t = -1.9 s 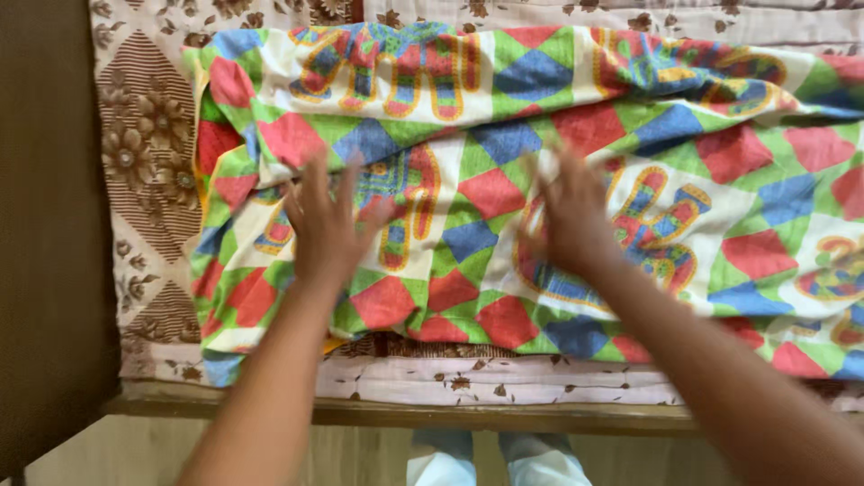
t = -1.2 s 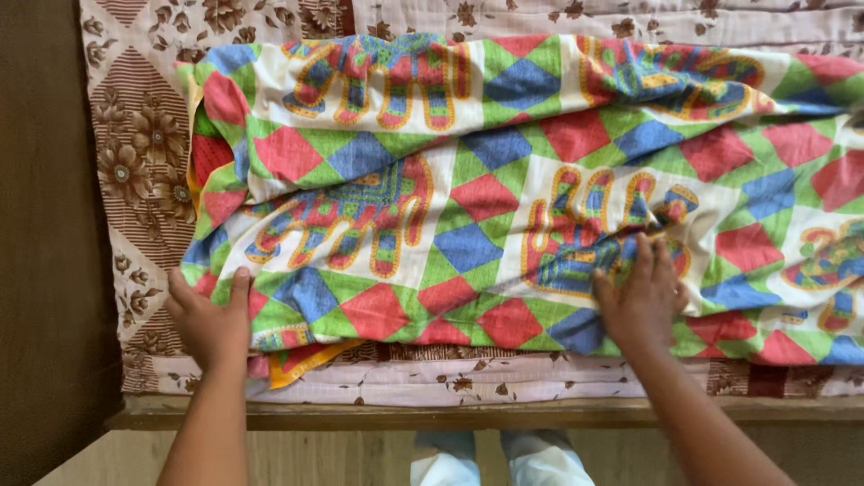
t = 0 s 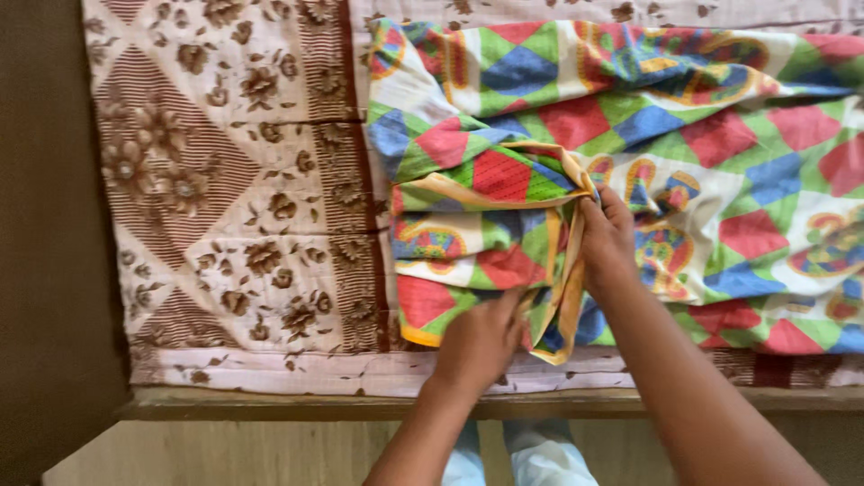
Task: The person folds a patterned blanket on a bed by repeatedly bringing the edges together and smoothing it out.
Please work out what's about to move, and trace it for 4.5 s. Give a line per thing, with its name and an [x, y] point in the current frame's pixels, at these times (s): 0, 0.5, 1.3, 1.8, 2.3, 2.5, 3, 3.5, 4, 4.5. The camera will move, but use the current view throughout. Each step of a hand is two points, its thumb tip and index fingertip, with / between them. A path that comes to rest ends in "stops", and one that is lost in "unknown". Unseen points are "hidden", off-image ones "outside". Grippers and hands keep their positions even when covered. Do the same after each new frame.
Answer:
colorful elephant-patterned blanket: [614, 186] [620, 183] [643, 182] [662, 196] [758, 207] [823, 211] [853, 207] outside outside [857, 222]
left hand: [513, 314]/[508, 287] [461, 276]/[438, 229] [487, 249]/[462, 211] [549, 291]/[541, 246] [605, 142]/[535, 68] [603, 90]/[590, 55] [736, 109]/[713, 72] [626, 245]/[575, 218] [635, 302]/[623, 286] [631, 330]/[625, 325]
right hand: [580, 197]/[573, 183] [557, 235]/[580, 204] [536, 254]/[568, 204] [548, 224]/[570, 211] [591, 246]/[609, 202] [634, 247]/[698, 183] [731, 224]/[737, 205] [691, 299]/[716, 261] [767, 292]/[778, 267] [770, 287]/[806, 255]

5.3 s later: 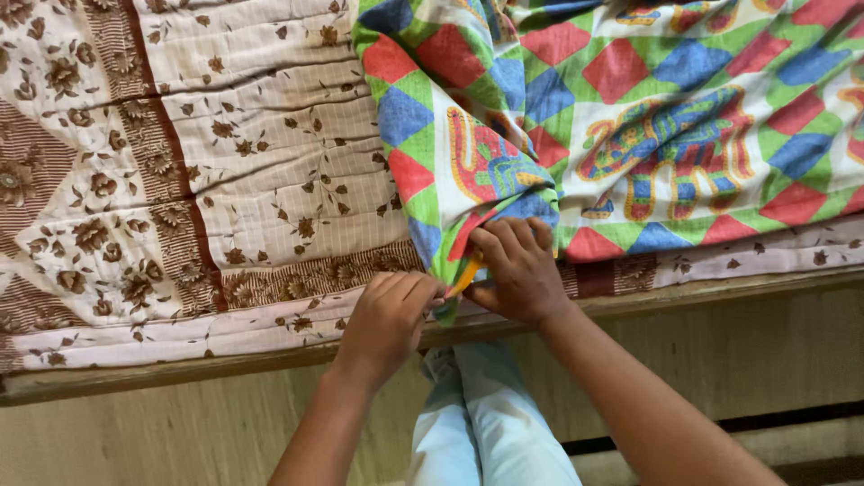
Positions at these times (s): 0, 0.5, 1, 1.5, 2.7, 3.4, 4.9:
colorful elephant-patterned blanket: [601, 128] [604, 135] [618, 128] [646, 115] [808, 55] [775, 67] [842, 62]
left hand: [427, 304]/[437, 289] [419, 307]/[413, 287] [485, 327]/[485, 278] [413, 240]/[384, 227] [737, 203]/[718, 143] [623, 96]/[582, 50] [668, 230]/[634, 188]
right hand: [470, 276]/[476, 237] [549, 259]/[562, 254] [528, 279]/[533, 234] [621, 278]/[619, 258] [693, 100]/[695, 74] [705, 123]/[742, 100] [729, 214]/[737, 146]

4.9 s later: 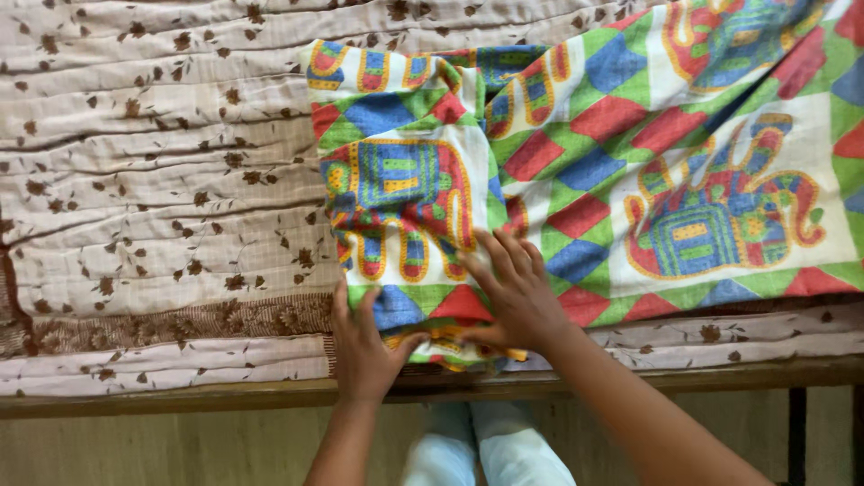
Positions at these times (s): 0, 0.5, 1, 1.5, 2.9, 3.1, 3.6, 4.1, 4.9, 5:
colorful elephant-patterned blanket: [574, 186] [557, 204] [549, 205] [561, 208] [732, 171] [740, 166] [670, 161] [605, 167] stops
left hand: [416, 330]/[371, 289] [381, 360]/[364, 349] [369, 363]/[348, 340] [391, 272]/[357, 231] [556, 225]/[512, 214] [566, 217]/[534, 199] [486, 185]/[465, 171] [434, 290]/[393, 268] [440, 242]/[396, 214] [447, 238]/[398, 204]
right hand: [465, 323]/[470, 258] [494, 368]/[505, 352] [508, 360]/[526, 345] [461, 283]/[486, 220] [681, 229]/[684, 190] [658, 235]/[672, 184] [593, 218]/[606, 171] [505, 293]/[568, 231] [492, 266]/[517, 192] [490, 260]/[507, 193]

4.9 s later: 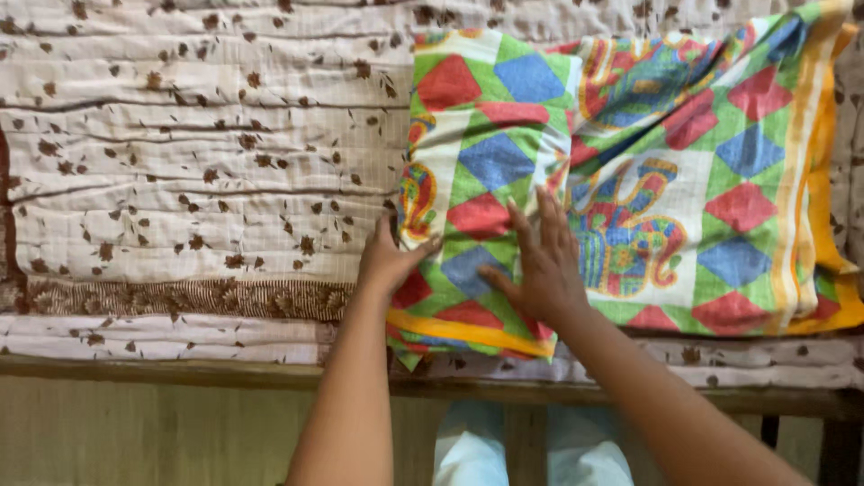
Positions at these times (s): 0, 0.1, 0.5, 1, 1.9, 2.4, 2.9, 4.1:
colorful elephant-patterned blanket: [601, 186] [607, 189] [621, 195] [737, 195] [703, 196] [713, 192] [674, 184] [729, 200]
left hand: [439, 244]/[398, 213] [446, 241]/[402, 204] [485, 246]/[459, 199] [728, 276]/[679, 175] [614, 315]/[593, 308] [612, 247]/[566, 225] [608, 219]/[588, 194] [807, 153]/[822, 96]
right hand: [486, 272]/[517, 203] [485, 266]/[507, 204] [530, 238]/[550, 185] [739, 202]/[706, 158] [708, 252]/[728, 232] [705, 256]/[762, 207] [667, 240]/[698, 202] [755, 297]/[750, 278]

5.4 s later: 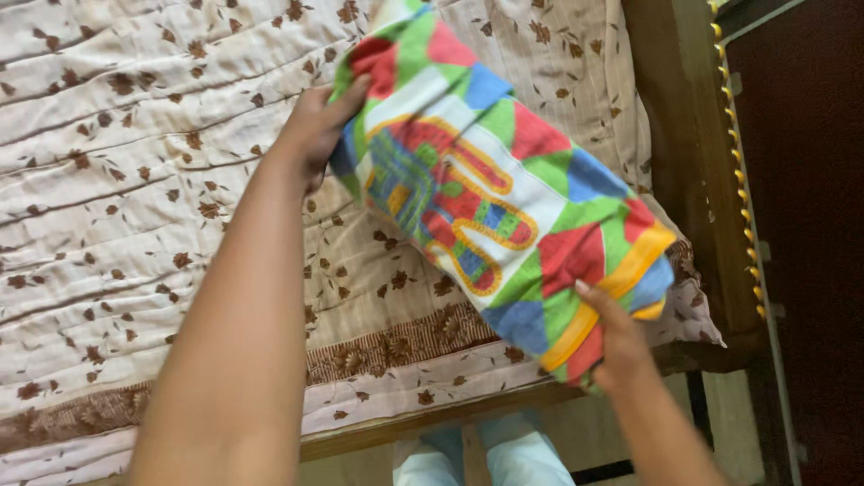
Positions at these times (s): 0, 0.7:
colorful elephant-patterned blanket: [493, 196] [383, 224]
left hand: [365, 84]/[375, 98] [234, 277]/[233, 272]
right hand: [577, 288]/[568, 264] [501, 191]/[532, 162]

